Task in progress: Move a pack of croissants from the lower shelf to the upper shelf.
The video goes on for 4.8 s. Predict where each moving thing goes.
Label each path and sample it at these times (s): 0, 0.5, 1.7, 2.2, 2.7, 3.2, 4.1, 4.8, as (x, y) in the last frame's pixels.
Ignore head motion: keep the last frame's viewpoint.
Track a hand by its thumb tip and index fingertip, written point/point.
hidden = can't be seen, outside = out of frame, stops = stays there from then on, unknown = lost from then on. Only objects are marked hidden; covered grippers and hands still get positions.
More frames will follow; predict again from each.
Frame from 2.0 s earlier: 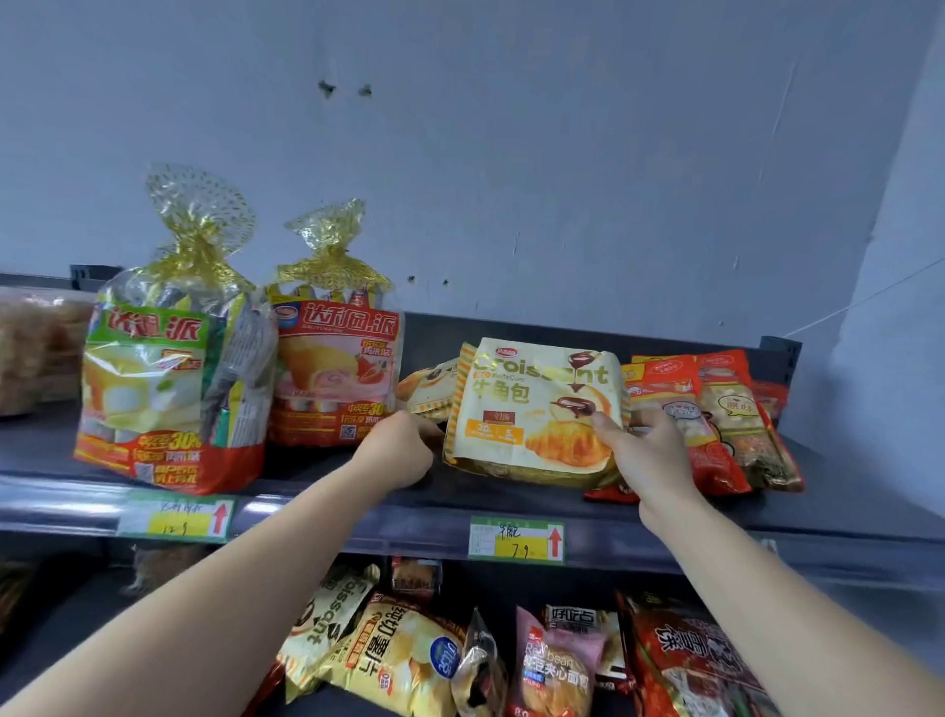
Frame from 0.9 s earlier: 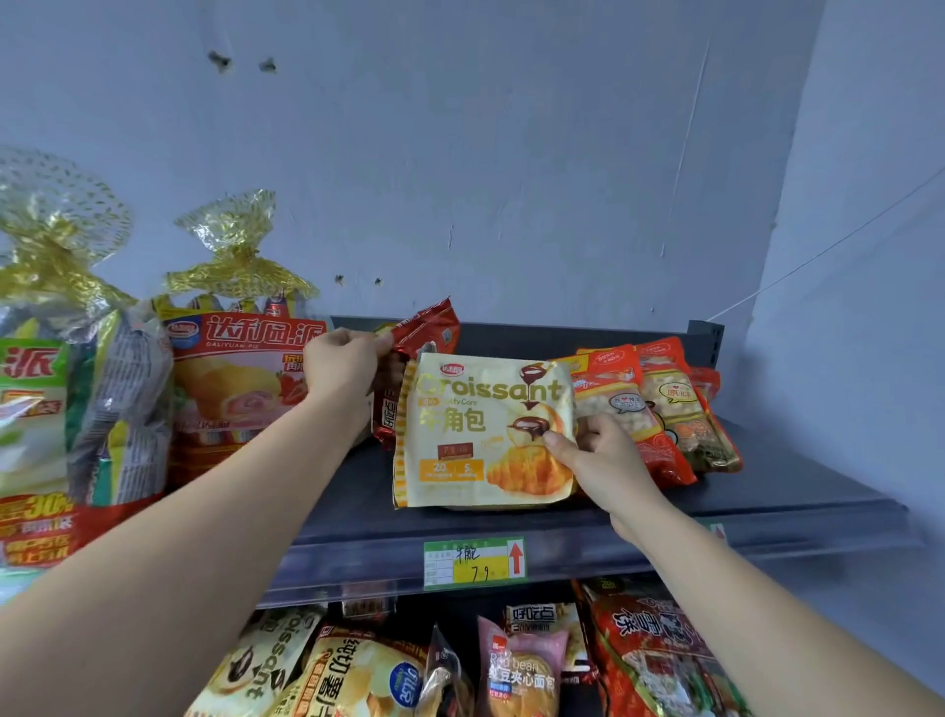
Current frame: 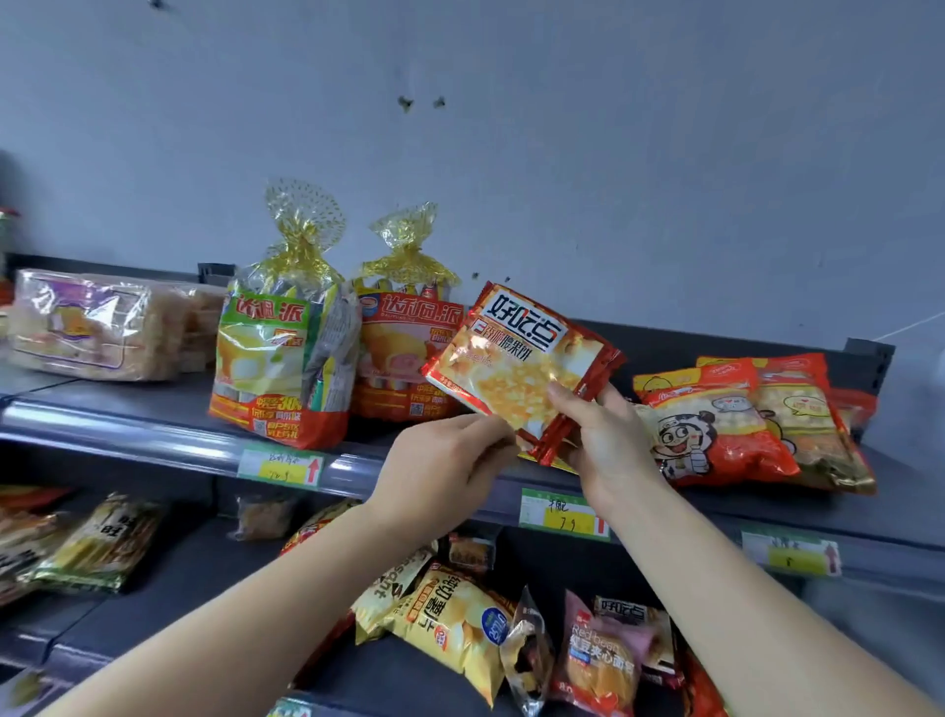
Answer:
red biscuit pack: (521, 370) (332, 446) (266, 591) stops
yellow potato chip bag: (317, 529) (317, 529) (317, 529) (300, 516) (102, 500) outside outside outside
left hand: (514, 445)/(508, 442) (236, 447)/(248, 457) (222, 600)/(198, 609) (231, 582)/(215, 603) (91, 507)/(104, 527) outside outside unknown
right hand: (543, 385)/(550, 366) (370, 469)/(382, 430) (319, 541)/(339, 549) (319, 523)/(327, 524) (164, 527)/(163, 518) outside/(6, 474) outside outside

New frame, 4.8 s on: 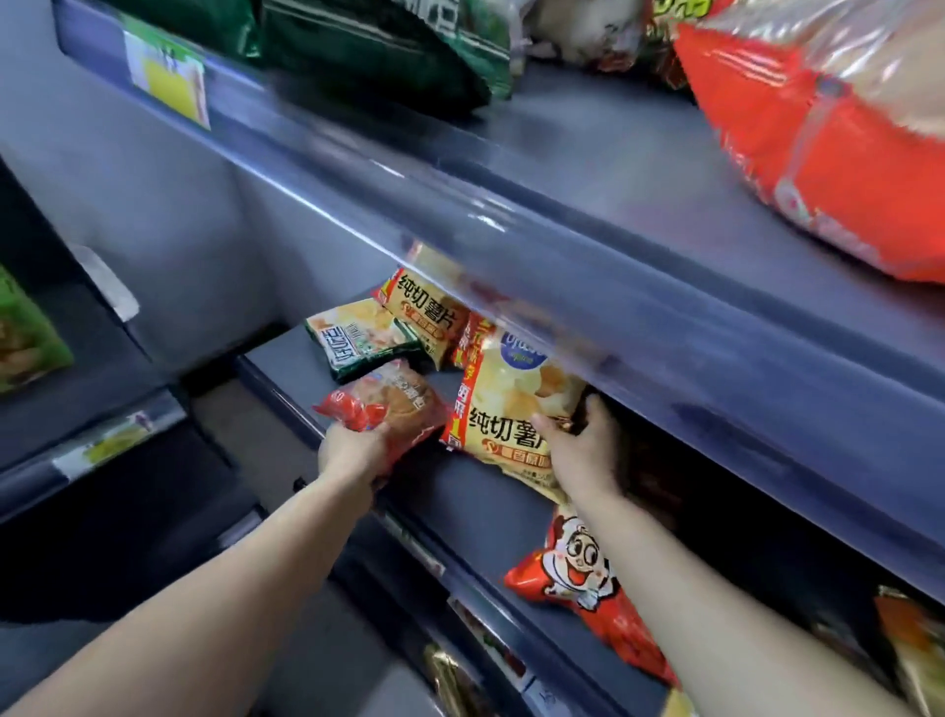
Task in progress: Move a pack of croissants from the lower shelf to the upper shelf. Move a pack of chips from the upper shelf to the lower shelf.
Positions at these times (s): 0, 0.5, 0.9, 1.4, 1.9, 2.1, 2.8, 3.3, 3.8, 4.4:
yellow potato chip bag: (514, 399) (514, 395) (495, 363) stops
pink red bean bun packet: (388, 409) (380, 403) (562, 453) outside hidden hidden hidden hidden hidden hidden
right hand: (535, 411)/(549, 413) (524, 412)/(540, 428) (577, 544)/(601, 508) outside unknown

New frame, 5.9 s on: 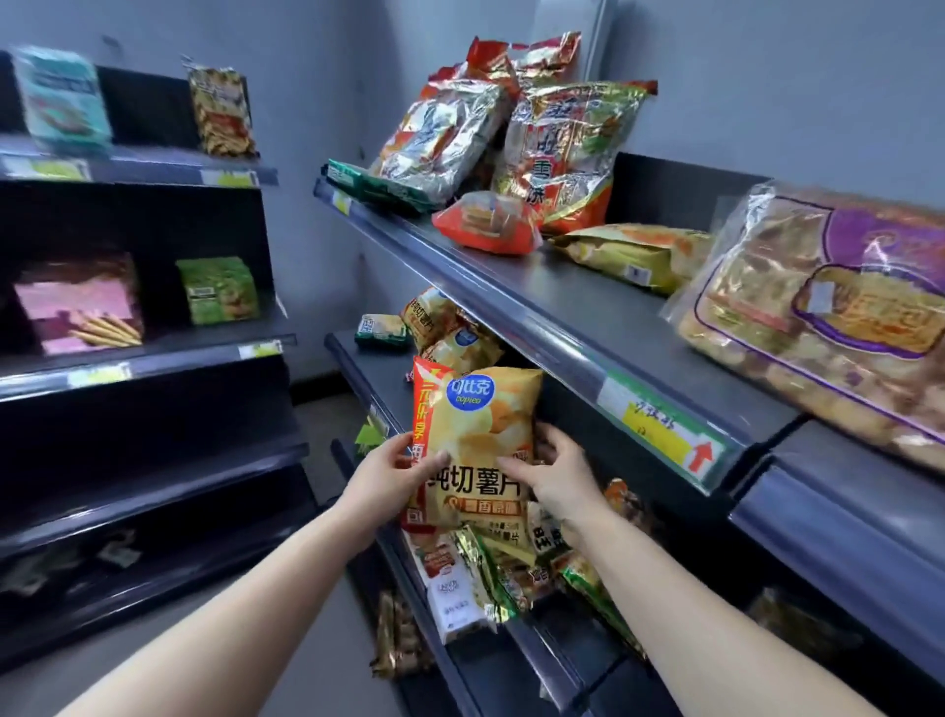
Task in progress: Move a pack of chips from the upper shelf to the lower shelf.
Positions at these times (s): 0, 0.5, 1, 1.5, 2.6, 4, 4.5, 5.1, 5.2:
yellow potato chip bag: (472, 451) (389, 356) (397, 332) (410, 335) (398, 330) hidden hidden hidden hidden
green biscuit pack: (382, 331) (382, 331) (382, 331) (379, 327) (365, 302) (679, 642) outside outside outside
left hand: (452, 452)/(431, 439) (361, 356)/(355, 351) (350, 322)/(345, 330) (361, 327)/(351, 333) (339, 265)/(333, 271) (608, 559)/(608, 562) outside outside outside
right hand: (490, 456)/(523, 420) (392, 362)/(422, 344) (396, 332)/(429, 320) (411, 336)/(443, 333) (399, 323)/(417, 324) (665, 691)/(703, 711) outside outside outside

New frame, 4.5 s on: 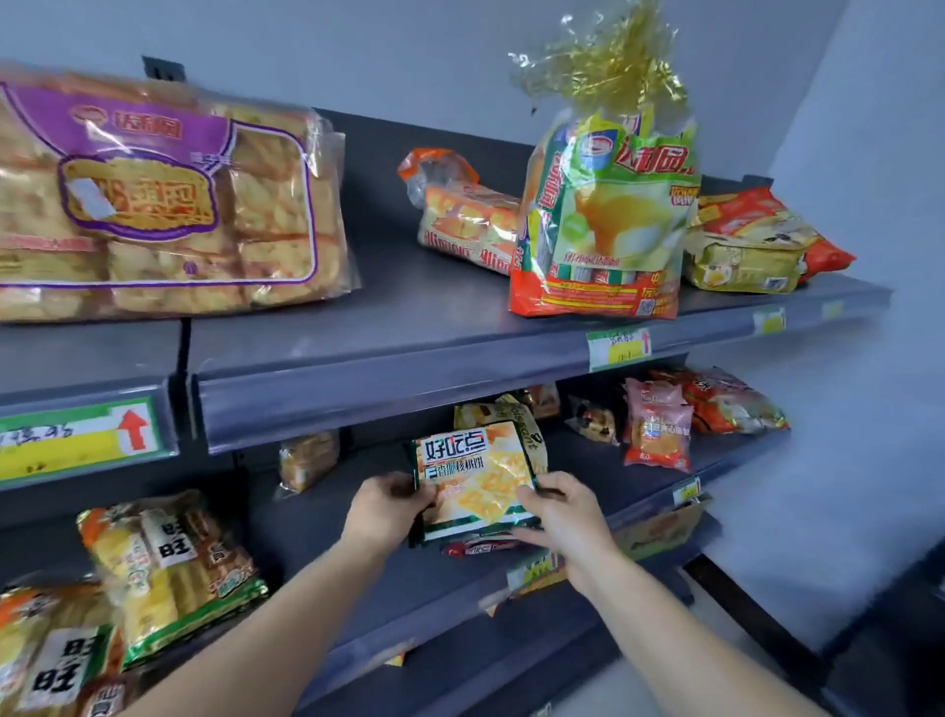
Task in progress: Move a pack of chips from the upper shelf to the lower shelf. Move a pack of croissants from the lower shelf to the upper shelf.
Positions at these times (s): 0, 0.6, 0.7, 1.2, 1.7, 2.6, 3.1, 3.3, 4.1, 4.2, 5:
cream and gold croissant bag: (746, 263) (746, 263) (746, 263) (746, 263) (746, 263) (746, 263) (746, 263) (746, 263) (736, 272) (726, 273) (746, 260)
green biscuit pack: (475, 480) (496, 468) (495, 468) (500, 466) (536, 460) (545, 456) stops
cream and gold croissant bag: (505, 415) (536, 443) (534, 450) (494, 424) (535, 407) (621, 452) (786, 367) (814, 294) (758, 238) (749, 238) (738, 240)
left hand: (436, 483)/(430, 492) (466, 456)/(458, 454) (466, 455)/(463, 459) (476, 460)/(477, 466) (513, 453)/(503, 447) (597, 469)/(591, 467) (780, 381)/(770, 385) (805, 303)/(786, 310) (809, 232)/(721, 214) (795, 240)/(711, 206) (763, 259)/(704, 214)
right hand: (519, 488)/(529, 480) (544, 439)/(548, 444) (535, 442)/(544, 445) (524, 421)/(520, 416) (573, 368)/(568, 369) (680, 397)/(674, 372) (863, 336)/(854, 313) (891, 287)/(885, 275) (776, 240)/(767, 255) (773, 233)/(759, 255) (672, 233)/(679, 234)

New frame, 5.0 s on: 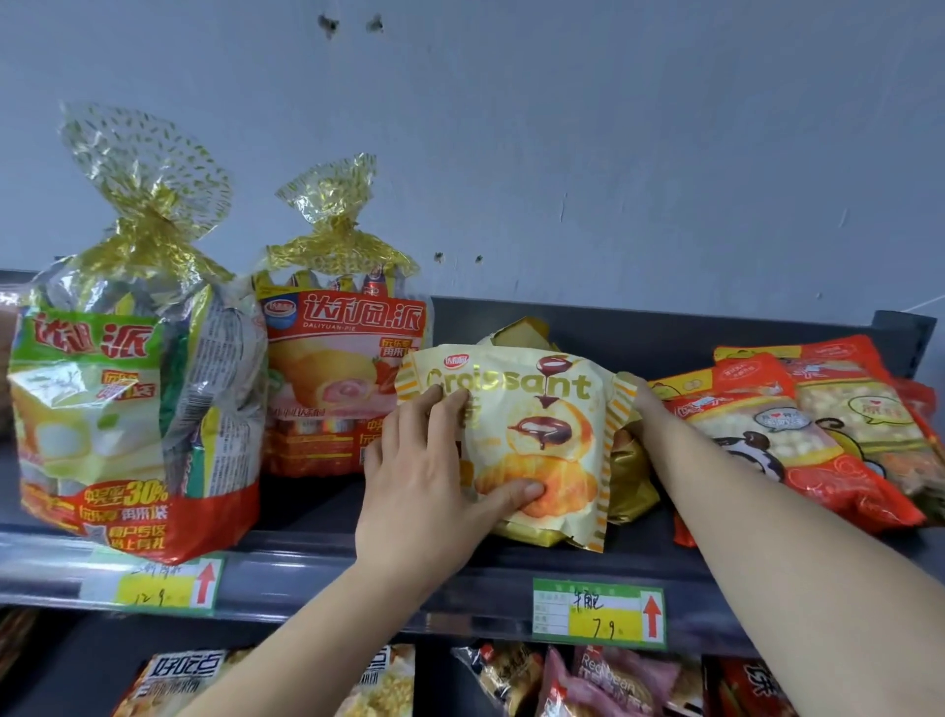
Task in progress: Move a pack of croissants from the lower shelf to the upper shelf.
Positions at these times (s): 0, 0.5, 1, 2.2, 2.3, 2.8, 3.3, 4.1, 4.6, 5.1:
cream and gold croissant bag: (514, 441) (515, 439) (523, 422) (561, 379) stops
clear-wrapped toast packet: hidden (603, 306) (613, 257) outside outside outside outside outside outside outside
red biscuit pack: (670, 668) (670, 668) (670, 668) (670, 668) (670, 668) (670, 668) (664, 650) (655, 624) (573, 621) (374, 668)
left hand: (541, 485)/(464, 390) (543, 483)/(463, 394) (551, 462)/(466, 370) outside outside outside outside outside outside outside
right hand: (601, 400)/(599, 404) (615, 337)/(634, 324) (642, 295)/(685, 260) (691, 685)/(695, 694) outside outside (693, 694)/(704, 685) (698, 663)/(696, 659) (627, 657)/(637, 673) (429, 698)/(437, 715)

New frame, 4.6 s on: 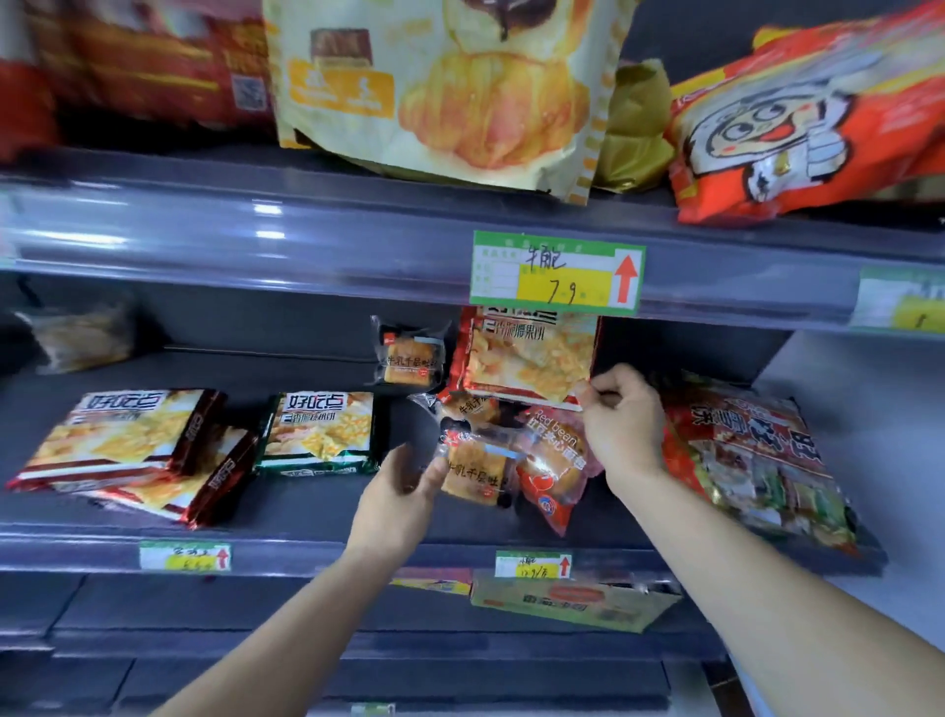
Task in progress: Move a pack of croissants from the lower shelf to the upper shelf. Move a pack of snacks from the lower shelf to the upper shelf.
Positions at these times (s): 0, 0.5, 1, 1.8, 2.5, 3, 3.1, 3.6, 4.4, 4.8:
red biscuit pack: (118, 435) (118, 435) (146, 428) (165, 431) (155, 430) stops
red biscuit pack: (529, 355) (315, 392) (275, 408) (261, 412) (258, 423) stops
clear-wrapped toast packet: (80, 337) (80, 337) (80, 337) (80, 337) (106, 342) (125, 346) (112, 351) (178, 382) (461, 396) (507, 395)
left hand: (447, 453)/(413, 441) (259, 460)/(227, 437) (150, 491)/(157, 425) (123, 374)/(125, 359) unknown
right hand: (580, 384)/(588, 393) (373, 414)/(380, 425) (313, 419)/(310, 423) (212, 356)/(226, 364) unknown

